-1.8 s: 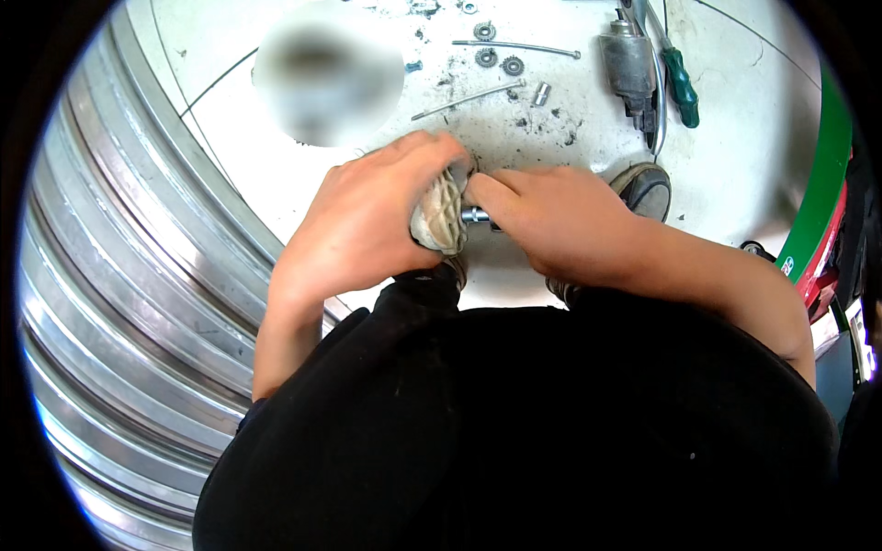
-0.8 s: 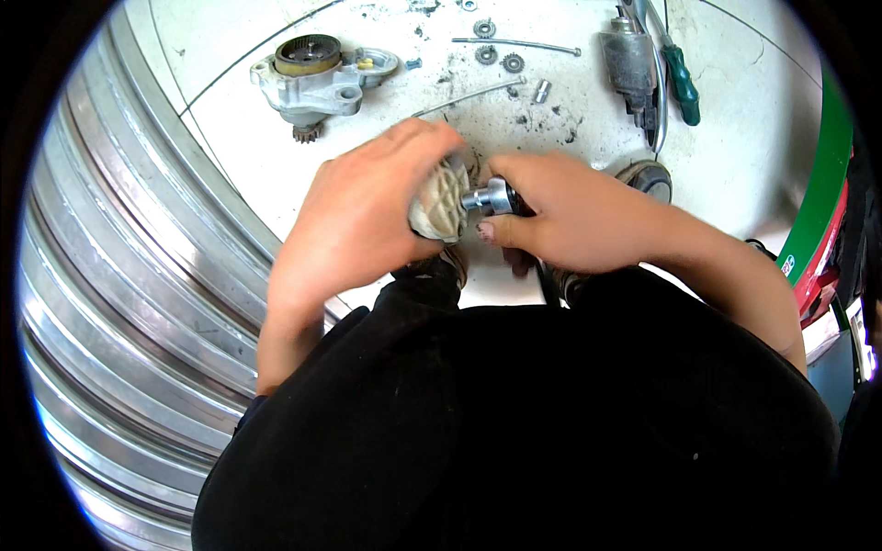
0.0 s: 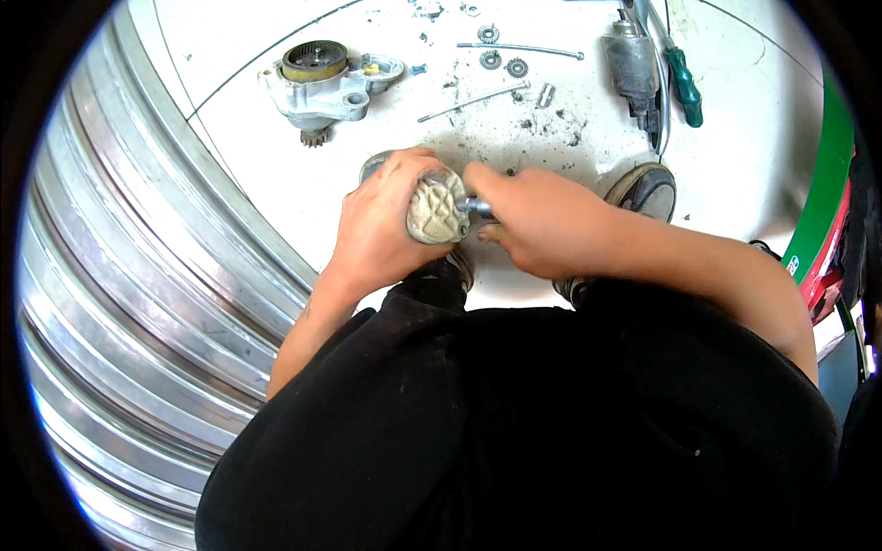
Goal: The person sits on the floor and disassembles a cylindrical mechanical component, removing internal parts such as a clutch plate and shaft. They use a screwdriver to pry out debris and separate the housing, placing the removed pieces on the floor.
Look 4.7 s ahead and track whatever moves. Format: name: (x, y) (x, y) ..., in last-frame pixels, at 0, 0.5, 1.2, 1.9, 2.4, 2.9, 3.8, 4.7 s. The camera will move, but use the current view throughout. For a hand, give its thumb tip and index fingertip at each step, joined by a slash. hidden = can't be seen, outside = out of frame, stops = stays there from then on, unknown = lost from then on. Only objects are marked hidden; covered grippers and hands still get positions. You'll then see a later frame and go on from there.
ribbed round metal end cap: (438, 208) (453, 225) (431, 184) (458, 189) (443, 184) (437, 189) stops
cylindrical starter motor body: (413, 209) (432, 229) (415, 162) (442, 192) (423, 174) (415, 182) (409, 162) (412, 163)
ratchet wrench with socket: (481, 208) (507, 273) (536, 163) hidden hidden hidden hidden hidden
left hand: (446, 235)/(441, 173) (453, 240)/(453, 188) (443, 206)/(419, 149) (462, 208)/(448, 153) (453, 205)/(430, 146) (445, 217)/(432, 154) (436, 218)/(425, 151) (435, 216)/(427, 150)
right hand: (487, 225)/(486, 198) (476, 246)/(485, 245) (537, 176)/(549, 155) (476, 176)/(487, 188) (471, 176)/(468, 159) (466, 189)/(462, 178) (464, 175)/(459, 169) (458, 175)/(458, 174)

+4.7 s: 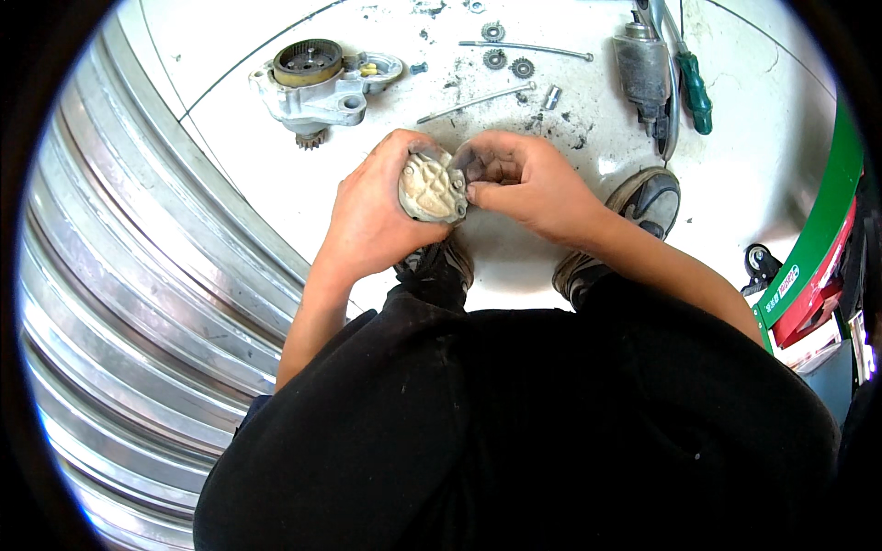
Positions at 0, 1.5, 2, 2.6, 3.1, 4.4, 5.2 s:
ribbed round metal end cap: (433, 187) (436, 185) (439, 185) (439, 175) (440, 176) (431, 186) (462, 247)
cylindrical starter motor body: (412, 165) (414, 168) (418, 165) (414, 158) (415, 160) (406, 191) (436, 249)
ratchet wrench with socket: hidden hidden hidden hidden hidden (516, 142) (485, 210)
left hand: (436, 220)/(427, 152) (451, 215)/(431, 152) (453, 214)/(434, 151) (455, 207)/(416, 133) (457, 207)/(421, 135) (441, 216)/(412, 137) (464, 279)/(462, 199)
right hand: (460, 181)/(459, 177) (467, 190)/(472, 176) (469, 185)/(468, 164) (471, 170)/(469, 148) (464, 172)/(483, 180) (515, 159)/(507, 141) (480, 186)/(492, 214)

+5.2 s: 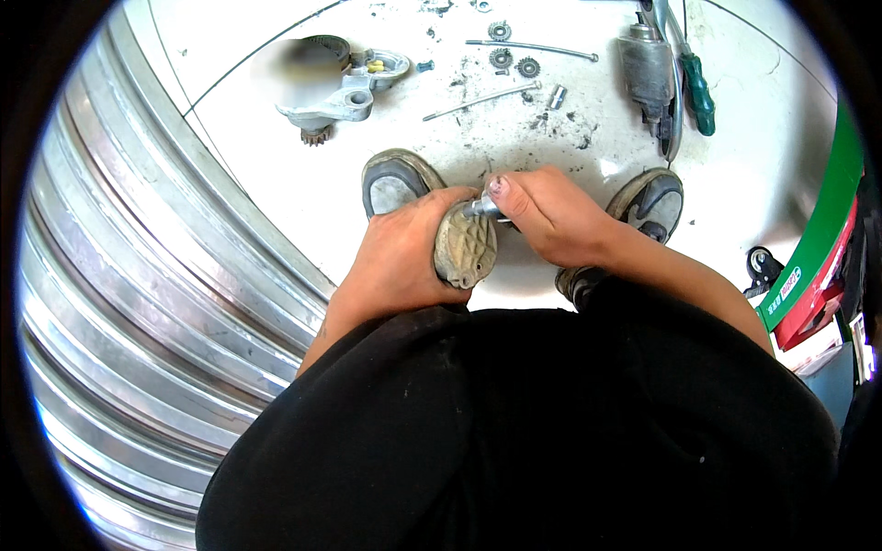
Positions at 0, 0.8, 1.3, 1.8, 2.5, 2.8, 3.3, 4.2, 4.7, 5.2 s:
cylindrical starter motor body: (440, 247) (441, 250) (452, 250) (456, 252) (453, 260) (454, 257) (444, 255) (442, 249) (436, 243) (444, 244)
ratchet wrench with socket: (489, 208) (486, 216) (500, 211) (518, 231) (488, 227) (512, 226) (506, 220) (515, 217) (496, 212) (497, 209)
left hand: (467, 277)/(467, 197) (465, 289)/(480, 215) (472, 289)/(486, 206) (469, 287)/(478, 206) (465, 293)/(471, 219) (468, 291)/(472, 217) (471, 296)/(480, 212) (450, 288)/(468, 197) (443, 288)/(460, 194) (445, 280)/(465, 196)
right hand: (485, 183)/(496, 212) (484, 211)/(501, 217) (502, 193)/(515, 220) (493, 201)/(506, 241) (487, 229)/(497, 219) (484, 221)/(501, 223) (479, 225)/(477, 169) (519, 236)/(480, 171) (506, 228)/(463, 162) (513, 230)/(479, 165)

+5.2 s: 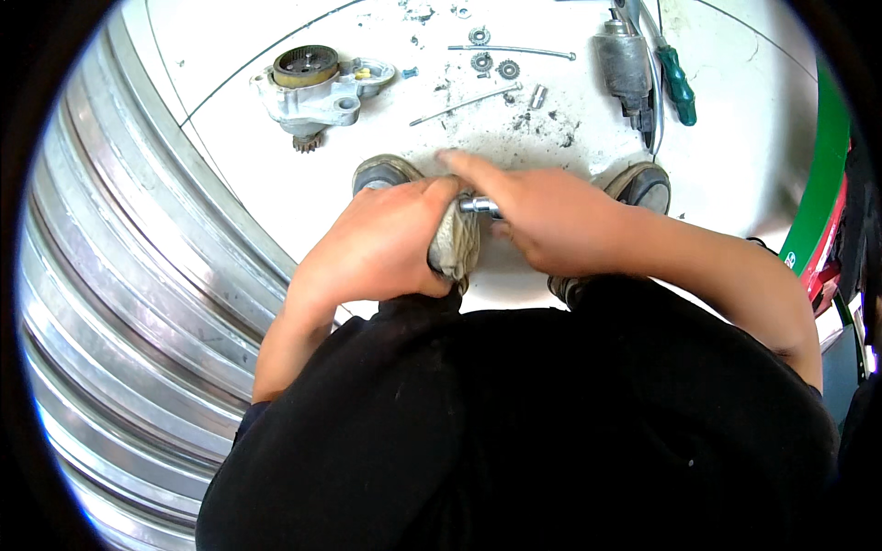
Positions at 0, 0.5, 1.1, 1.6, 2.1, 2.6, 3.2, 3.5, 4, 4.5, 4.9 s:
ribbed round metal end cap: (455, 238) hidden hidden (457, 207) (460, 214) (453, 217) (455, 213) stops
cylindrical starter motor body: (433, 244) hidden hidden (439, 212) hidden hidden hidden hidden hidden hidden hidden
ratchet wrench with socket: (484, 207) (512, 228) (544, 254) (517, 235) (490, 217) stops
left hand: (436, 279)/(452, 196) (432, 284)/(443, 198) (450, 265)/(455, 172) (450, 245)/(436, 173) stops
right hand: (500, 227)/(465, 165) (486, 228)/(451, 172) (493, 196)/(473, 155) (469, 176)/(479, 175) (456, 169)/(470, 191) (456, 192)/(461, 188) (455, 181)/(461, 181) (458, 175)/(462, 177) (462, 180)/(465, 174) (461, 173)/(464, 179) (462, 174)/(460, 167)

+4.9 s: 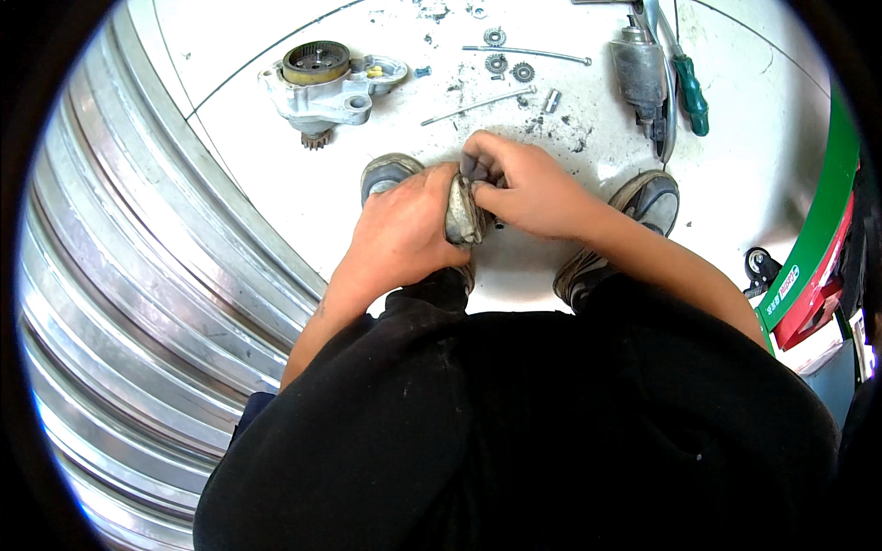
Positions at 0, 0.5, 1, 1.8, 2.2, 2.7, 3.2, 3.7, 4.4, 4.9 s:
ribbed round metal end cap: (464, 211) (454, 210) (443, 209) (456, 237) (451, 235) (454, 234) (472, 213) (546, 86) (547, 107) (546, 108)
cylindrical starter motor body: hidden hidden (416, 214) (434, 241) (429, 241) (431, 239) (445, 231) (415, 228) (431, 283) (409, 288)
left hand: (456, 249)/(451, 174) (459, 247)/(450, 167) (452, 245)/(409, 126) (447, 243)/(435, 203) (448, 239)/(433, 205) (456, 240)/(437, 201) (459, 255)/(437, 200) (453, 258)/(421, 191) (467, 333)/(467, 216) (448, 360)/(450, 216)
right hand: (473, 176)/(471, 168) (471, 178)/(471, 159) (435, 257)/(446, 161) (459, 282)/(450, 188) (453, 276)/(443, 187) (461, 277)/(450, 186) (472, 263)/(460, 161) (594, 65)/(524, 85) (623, 83)/(512, 94) (630, 84)/(507, 97)

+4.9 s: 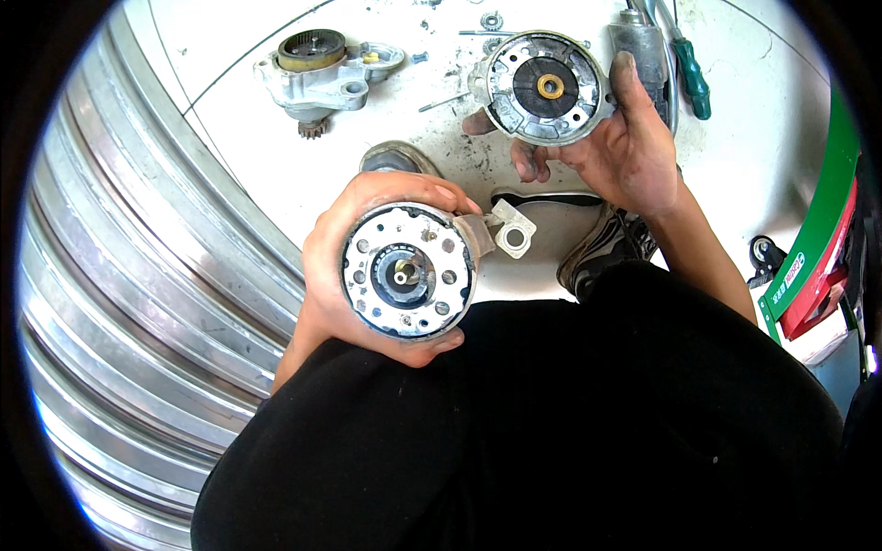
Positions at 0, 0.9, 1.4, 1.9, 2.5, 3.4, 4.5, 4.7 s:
ribbed round metal end cap: (544, 88) (530, 125) stops
cylindrical starter motor body: (408, 271) (439, 245) (460, 249) (465, 251) (472, 256) (477, 265) (487, 286) (488, 276)
left hand: (450, 347)/(448, 194) (473, 297)/(460, 188) (487, 302)/(470, 211) (488, 302)/(474, 212) (485, 316)/(485, 233) (446, 322)/(516, 258) (456, 341)/(527, 269) (462, 331)/(520, 267)
right hand: (629, 63)/(505, 78) (548, 131)/(560, 123) (511, 236)/(491, 221) (504, 228)/(482, 221) (512, 238)/(494, 224) (521, 224)/(504, 206) (532, 286)/(507, 273) (538, 271)/(513, 254)

